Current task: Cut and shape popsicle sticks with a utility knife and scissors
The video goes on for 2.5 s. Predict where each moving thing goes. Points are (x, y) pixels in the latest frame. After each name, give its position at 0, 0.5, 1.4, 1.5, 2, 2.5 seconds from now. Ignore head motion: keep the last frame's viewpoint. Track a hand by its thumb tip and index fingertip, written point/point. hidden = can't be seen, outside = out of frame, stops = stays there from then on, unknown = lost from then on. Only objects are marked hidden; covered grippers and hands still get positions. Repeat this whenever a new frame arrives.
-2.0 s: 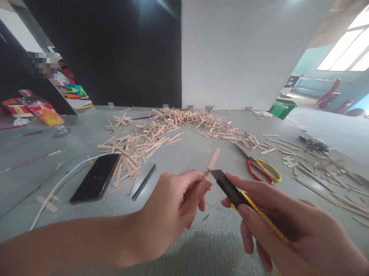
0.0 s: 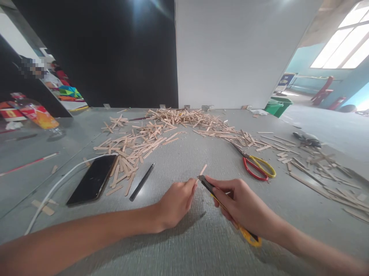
wooden popsicle stick: (201, 174) (202, 171) (214, 171) (217, 173) (226, 182) (217, 175)
yellow utility knife: (229, 211) (220, 214) (243, 206) stops
red and yellow scissors: (250, 160) (250, 160) (250, 160) (250, 161) (250, 164) (260, 172)
left hand: (197, 184)/(195, 197) (197, 179)/(194, 196) (199, 192)/(209, 162) (197, 197)/(208, 162) (202, 212)/(218, 173) (213, 192)/(217, 200)
right hand: (209, 191)/(199, 185) (206, 186)/(199, 178) (244, 169)/(240, 171) unknown

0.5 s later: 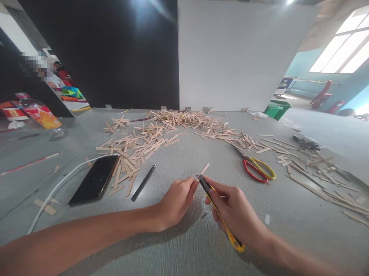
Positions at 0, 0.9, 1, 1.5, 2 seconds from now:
wooden popsicle stick: (203, 172) (217, 172) (220, 174) (229, 182) (221, 176)
yellow utility knife: (221, 215) (245, 206) stops
red and yellow scissors: (250, 163) (250, 163) (250, 163) (250, 166) (260, 174)
left hand: (199, 181)/(196, 197) (201, 192)/(212, 164) (201, 197)/(212, 163) (206, 211)/(222, 174) (217, 191)/(220, 199)
right hand: (208, 187)/(200, 179) (244, 171)/(240, 173) unknown

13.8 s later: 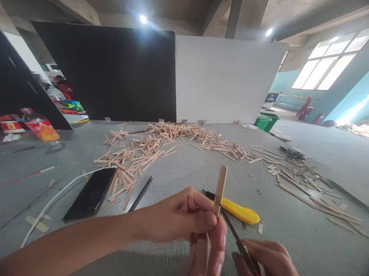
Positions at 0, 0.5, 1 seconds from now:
wooden popsicle stick: (219, 193) (217, 194) (212, 182)
left hand: (218, 215)/(220, 260) (211, 217)/(214, 253) (220, 195)/(223, 218)

